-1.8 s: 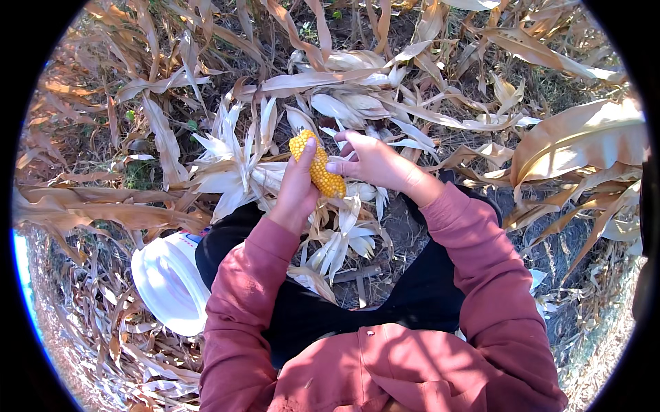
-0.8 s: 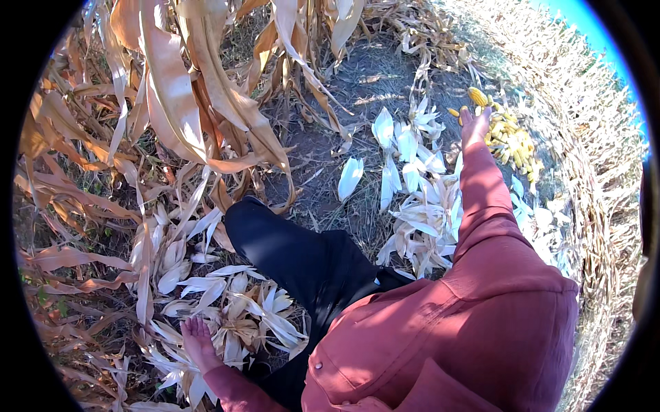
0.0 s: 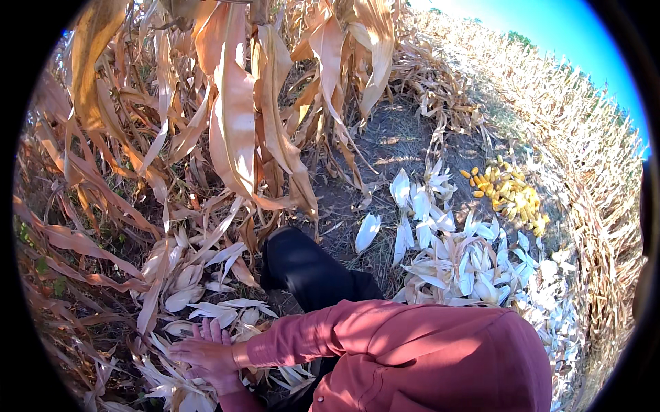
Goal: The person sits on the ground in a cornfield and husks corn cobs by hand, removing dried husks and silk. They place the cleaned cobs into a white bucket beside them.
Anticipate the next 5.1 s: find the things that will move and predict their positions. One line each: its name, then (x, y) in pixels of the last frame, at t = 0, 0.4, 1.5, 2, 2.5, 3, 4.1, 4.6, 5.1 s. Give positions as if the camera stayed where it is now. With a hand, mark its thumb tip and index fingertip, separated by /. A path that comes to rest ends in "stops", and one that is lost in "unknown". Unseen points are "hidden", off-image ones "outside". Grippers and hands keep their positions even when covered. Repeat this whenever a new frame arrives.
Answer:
long ear of corn: (178, 302) (178, 302) (178, 302) (176, 303) (155, 332) (165, 351) (177, 338) (177, 342) (194, 336)
left hand: (182, 360)/(188, 327) (184, 362)/(199, 336) (169, 377)/(175, 363) (167, 385)/(179, 376) (169, 372)/(174, 364) (206, 338)/(180, 338) (152, 346)/(156, 338) (162, 347)/(169, 337) (219, 325)/(211, 325)
right hand: (195, 378)/(174, 357) (228, 374)/(204, 360) (220, 304)/(221, 301) (204, 302)/(210, 298) (149, 310)/(158, 311) (146, 308)/(159, 315) (199, 327)/(194, 317) (179, 323)/(182, 321) (150, 272)/(155, 281)

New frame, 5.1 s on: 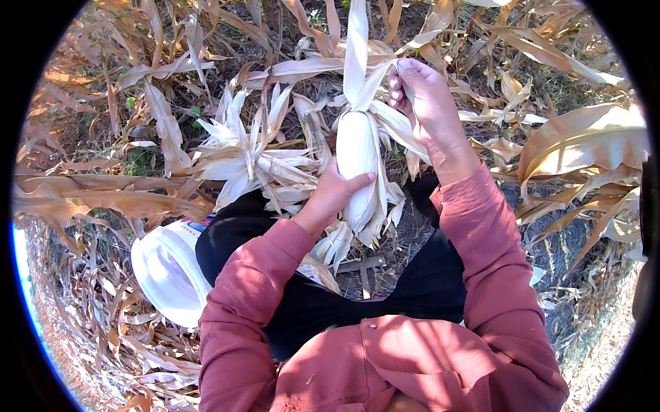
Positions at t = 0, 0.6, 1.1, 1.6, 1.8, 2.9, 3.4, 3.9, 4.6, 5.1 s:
long ear of corn: (358, 165) (339, 138) (330, 141) (338, 154) (321, 153) (326, 135) (338, 136) (353, 138) (374, 111) (351, 114)
small tuft of brown corn silk: hidden hidden hidden (350, 214) (347, 178) (350, 185) hidden hidden hidden hidden
left hand: (373, 175)/(359, 158) (345, 145)/(339, 134) (336, 145)/(336, 128) (334, 154)/(347, 151) (319, 139)/(330, 138) (300, 130)/(316, 127) (306, 129)/(307, 142) (237, 111)/(231, 104) (372, 161)/(355, 131) (348, 153)/(345, 157)
right hand: (402, 62)/(393, 72) (352, 141)/(367, 104) (388, 101)/(389, 96) (407, 90)/(396, 72) (377, 111)/(363, 88) (327, 161)/(328, 133) (328, 153)/(322, 124) (350, 132)/(343, 129) (361, 106)/(365, 107) (362, 106)/(354, 105)

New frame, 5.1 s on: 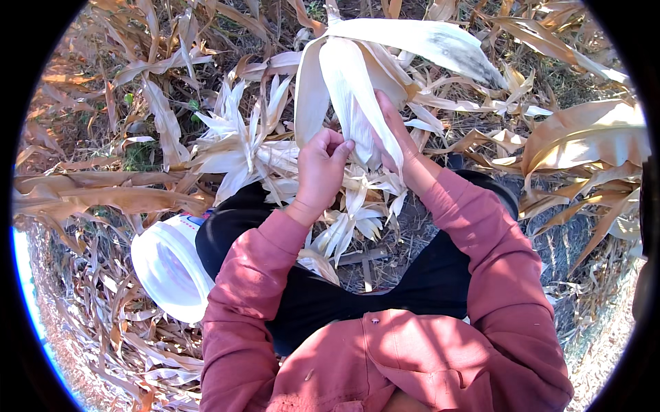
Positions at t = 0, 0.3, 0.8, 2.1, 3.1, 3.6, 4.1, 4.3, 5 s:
long ear of corn: (353, 101) (354, 120) (355, 112) (351, 121) (330, 156) (339, 150) (332, 129) (323, 144) (307, 143)
small tuft of brown corn silk: hidden hidden hidden (370, 149) (376, 188) (387, 185) (364, 178) (353, 183) (355, 146)
pale dried corn husk: hidden hidden hidden hidden (283, 107) (264, 99) (280, 83) (277, 88) (261, 81)
left hand: (349, 144)/(346, 147) (344, 138)/(343, 139) (340, 130)/(349, 124) (329, 131)/(327, 107) (256, 84)/(268, 90) (219, 88)/(216, 93) (318, 101)/(329, 108) (304, 102)/(315, 104) (274, 98)/(293, 89)
right hand: (363, 95)/(354, 94) (369, 91)/(343, 99) (359, 101)/(351, 103) (364, 104)/(343, 105) (342, 165)/(332, 151) (359, 163)/(351, 142) (342, 156)/(347, 125) (339, 151)/(334, 129) (358, 132)/(350, 120)

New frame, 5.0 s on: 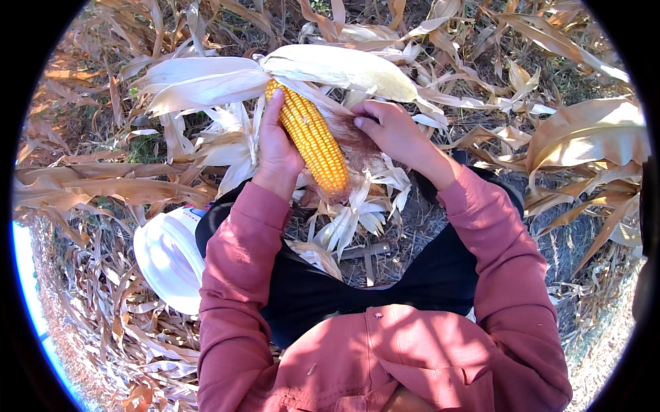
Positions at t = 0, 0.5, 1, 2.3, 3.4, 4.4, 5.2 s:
long ear of corn: (309, 136) (302, 132) (295, 130) (322, 114) (318, 94) (331, 160) (374, 165)
white plastic bucket: (169, 260) (169, 260) (169, 260) (169, 260) (170, 272) (174, 271) (211, 290)
small tuft of brown corn silk: (357, 139) (346, 129) (376, 134) (143, 246) hidden hidden hidden
pale dried corn husk: (263, 74) (253, 82) (241, 82) (271, 70) (267, 42) (315, 92) (361, 111)
left hand: (276, 91)/(295, 82) (262, 93)/(282, 84) (254, 91)/(271, 86) (320, 100)/(300, 94) (308, 97)/(296, 99) (309, 147)/(294, 133) (265, 299)/(256, 298)
right hand: (360, 125)/(352, 113) (352, 143)/(352, 121) (372, 123)/(363, 131) (142, 258)/(140, 230) (166, 270)/(166, 265) (333, 166)/(341, 134) (365, 171)/(367, 157)

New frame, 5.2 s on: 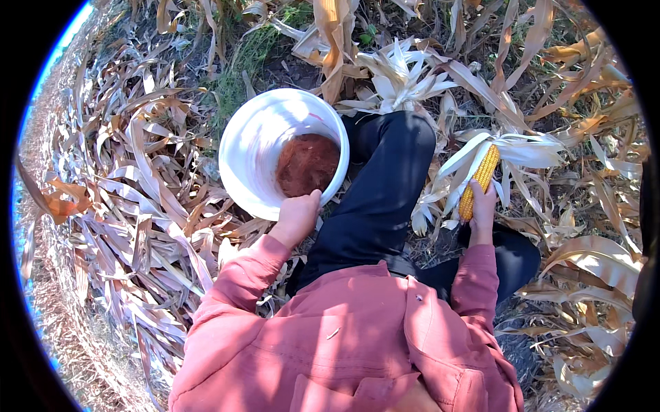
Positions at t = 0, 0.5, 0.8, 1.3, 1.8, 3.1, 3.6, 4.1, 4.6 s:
long ear of corn: (478, 182) (460, 186) (453, 203) (447, 206) (448, 185) stops
large clump of brown corn silk: (307, 166) (307, 166) (315, 167) (322, 174) (282, 159) (209, 158) (248, 148) (293, 161) (302, 168)
pale dried corn husk: (500, 147) (484, 147) (484, 141) (478, 135) stops
left hand: (318, 204)/(312, 197) (308, 167)/(298, 148) (315, 168)/(298, 142) (311, 170)/(310, 160) (261, 151)/(263, 136) (227, 165)/(222, 154) (234, 159)/(227, 147) (270, 160)/(255, 156) (269, 153)/(261, 149)
right hand: (473, 180)/(477, 175) (454, 186)/(456, 183) (446, 191)/(448, 186) (439, 188)/(441, 183) (440, 186)/(445, 180) stops

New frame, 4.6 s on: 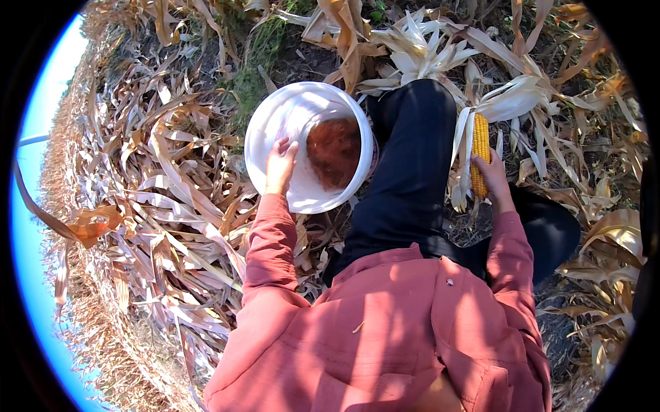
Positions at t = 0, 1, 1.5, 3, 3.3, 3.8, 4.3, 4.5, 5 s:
long ear of corn: (480, 154) (515, 100) (496, 80) (510, 108) (505, 133) (514, 138) (523, 149) (528, 150) (531, 88)
pale dried corn husk: (505, 101) (518, 47) (479, 33) (525, 61) (535, 89) (549, 100) (550, 104) (552, 104) (559, 112)
left hand: (297, 142)/(289, 139) (518, 95)/(503, 96) (496, 60)/(490, 61) (523, 105)/(513, 85) (521, 136)/(510, 107) (533, 141)/(522, 131) (537, 141)/(532, 150) (541, 138)/(536, 153) (530, 64)/(543, 91)
right hand: (475, 155)/(476, 147) (510, 127)/(527, 105) (508, 113)/(519, 97) (530, 97)/(525, 89) (539, 98)/(533, 95) (556, 99)/(550, 94) (560, 100)/(554, 97) (566, 105)/(561, 101) (578, 115)/(573, 112)

